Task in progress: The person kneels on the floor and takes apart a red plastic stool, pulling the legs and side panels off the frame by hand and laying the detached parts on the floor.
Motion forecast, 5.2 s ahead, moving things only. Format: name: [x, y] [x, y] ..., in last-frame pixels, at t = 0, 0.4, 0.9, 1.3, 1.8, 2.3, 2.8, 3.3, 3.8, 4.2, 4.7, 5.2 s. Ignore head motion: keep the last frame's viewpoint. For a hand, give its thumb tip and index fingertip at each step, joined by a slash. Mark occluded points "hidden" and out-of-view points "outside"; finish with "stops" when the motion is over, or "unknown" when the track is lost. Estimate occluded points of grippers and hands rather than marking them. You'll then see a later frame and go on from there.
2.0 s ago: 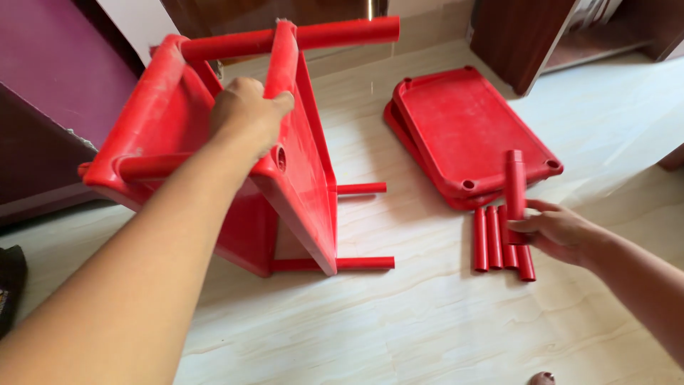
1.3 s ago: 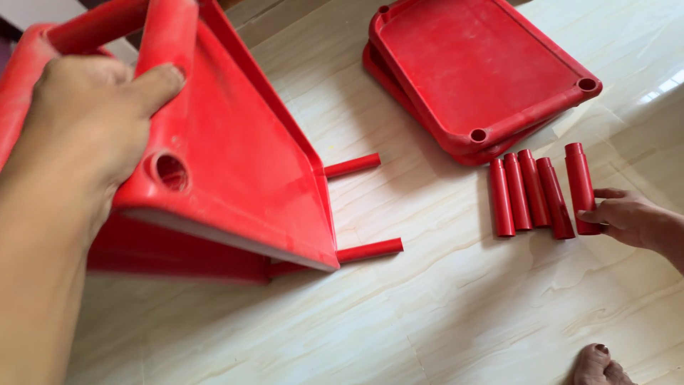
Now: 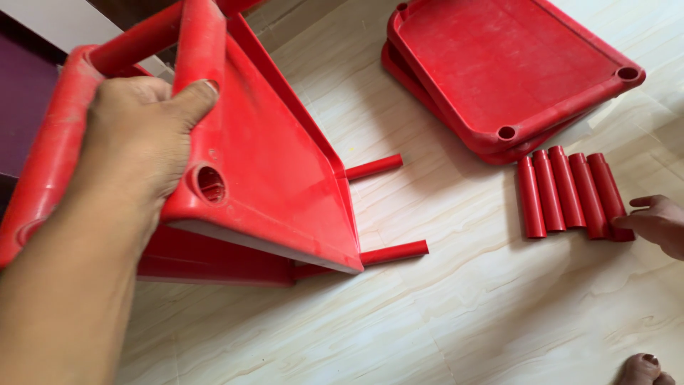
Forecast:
red plastic stool frame: [208, 160] [134, 187] outside outside outside outside outside outside outside outside outside outside
red plastic leg tube: [610, 197] [604, 243] stops
red plastic leg tube: outside outside outside outside [113, 32] [45, 117] [40, 121] [131, 81] [75, 107] [75, 105] [43, 125] [118, 92]
left hand: [205, 87]/[208, 116] [196, 95]/[175, 137] [120, 207]/[117, 234] [73, 383]/outside [97, 265]/[81, 249] [81, 273]/[63, 248] [64, 241]/[69, 202] [61, 231]/[55, 198] [58, 237]/[63, 209] [65, 240]/[64, 209] [80, 236]/[82, 209] [80, 222]/[67, 195]
right hand: [606, 218]/[631, 199] [593, 181]/[608, 160] outside [181, 66]/[266, 70] [183, 145]/[243, 120] [150, 247]/[176, 204] [132, 244]/[143, 181] [159, 127]/[198, 94] [147, 212]/[179, 185] [158, 192]/[174, 168] [169, 239]/[163, 200] [154, 182]/[216, 150]

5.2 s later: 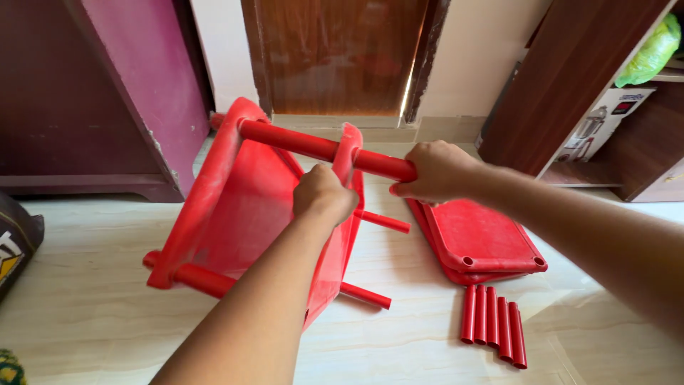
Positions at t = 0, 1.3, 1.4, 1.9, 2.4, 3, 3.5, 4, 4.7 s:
right hand: [397, 195]/[418, 194] [408, 201]/[419, 195] [409, 202]/[419, 202] [412, 188]/[420, 181] [411, 186]/[418, 175] [411, 188]/[417, 177] [414, 187]/[418, 176] [412, 190]/[417, 178] [417, 180]/[419, 168]

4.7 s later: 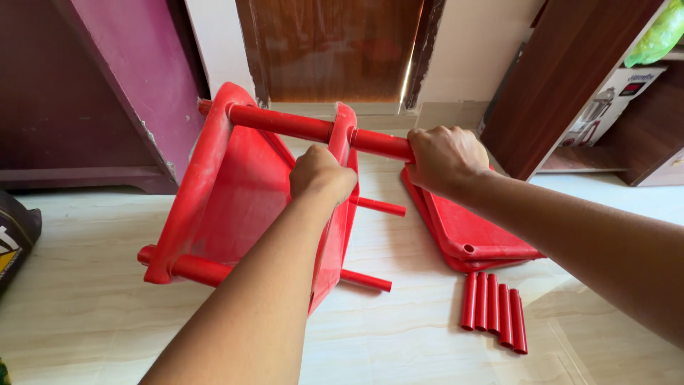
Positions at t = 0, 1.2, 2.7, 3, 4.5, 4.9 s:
red plastic stool frame: [260, 198] [264, 195] [263, 193] [270, 194] [325, 200] [325, 199]
red plastic leg tube: [409, 150] [414, 153] [484, 176] [521, 205] hidden hidden
right hand: [415, 167]/[418, 154] [419, 177]/[425, 165] [471, 188]/[489, 193] [523, 192]/[509, 217] unknown

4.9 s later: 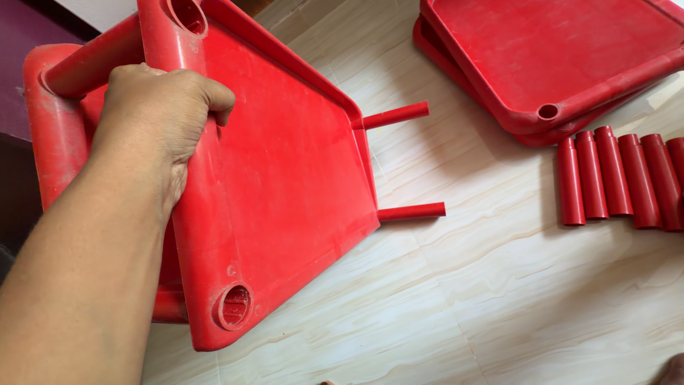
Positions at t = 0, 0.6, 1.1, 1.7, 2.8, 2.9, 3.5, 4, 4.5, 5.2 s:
red plastic stool frame: [203, 171] [151, 199] [107, 297] [56, 373] [168, 330] [166, 318] [86, 206] [128, 251] [126, 278] [93, 306]
red plastic leg tube: [397, 115] [397, 115] [397, 115] [397, 115] [291, 49] outside outside outside [428, 74] [437, 127]
red plastic leg tube: [411, 212] [411, 212] [411, 212] [411, 212] [361, 160] [364, 102] outside hidden hidden hidden
left hand: [223, 111]/[210, 94] [216, 132]/[195, 130] [204, 244]/[200, 241] [230, 299]/[226, 262] [237, 202]/[230, 203] [228, 203]/[219, 198] [229, 318]/[168, 322] [253, 358]/[203, 336] [209, 287]/[145, 187] [222, 340]/[173, 276]

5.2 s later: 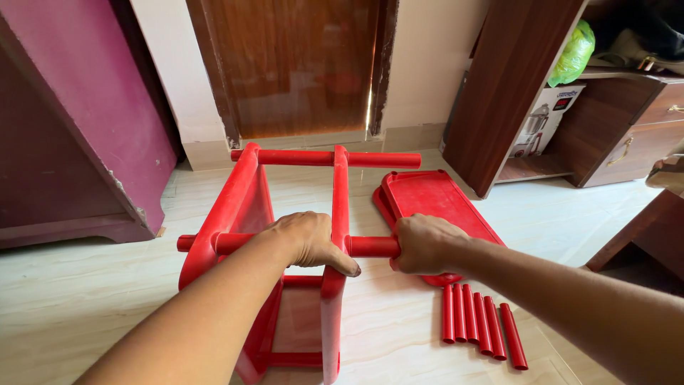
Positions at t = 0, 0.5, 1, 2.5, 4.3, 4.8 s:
red plastic stool frame: [283, 262] [284, 261] [284, 260] [288, 256] [327, 208] [331, 208]
red plastic leg tube: [398, 247] [403, 244] [403, 244] [429, 245] hidden hidden
left hand: [351, 276]/[315, 260] [352, 275]/[319, 260] [353, 275]/[318, 260] [354, 273]/[324, 256] [353, 261]/[323, 252] [356, 260]/[327, 254]
right hand: [400, 265]/[404, 255] [406, 271]/[417, 264] [409, 263]/[417, 256] [435, 279]/[453, 263] unknown

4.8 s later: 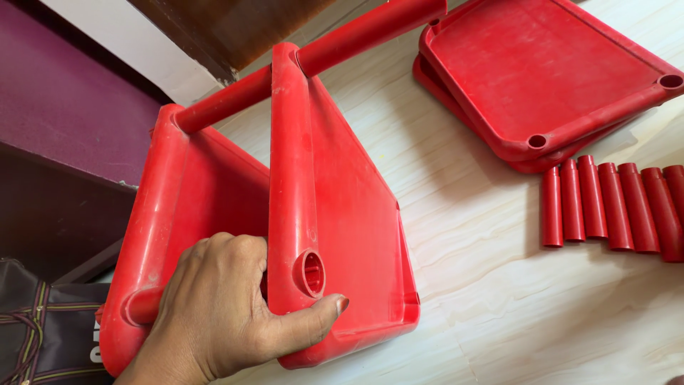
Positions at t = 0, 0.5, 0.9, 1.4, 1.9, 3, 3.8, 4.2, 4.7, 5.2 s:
red plastic stool frame: [262, 219] [272, 216] [285, 237] [264, 289] [240, 318] [269, 351] [269, 361] [269, 364] [262, 362] [262, 364]
red plastic leg tube: hidden [675, 208] outside outside stops
red plastic leg tube: [372, 30] [372, 30] [372, 30] [372, 30] [372, 30] [431, 86] [430, 86] [433, 94] [446, 92] [449, 94]
left hand: [333, 309]/[284, 305] [337, 309]/[286, 307] [352, 317]/[286, 315] [352, 331]/[273, 322] [354, 333]/[286, 297] [240, 286]/[185, 210] [227, 236]/[220, 223] [221, 233]/[221, 222] [225, 238]/[222, 228] [219, 241]/[223, 221]

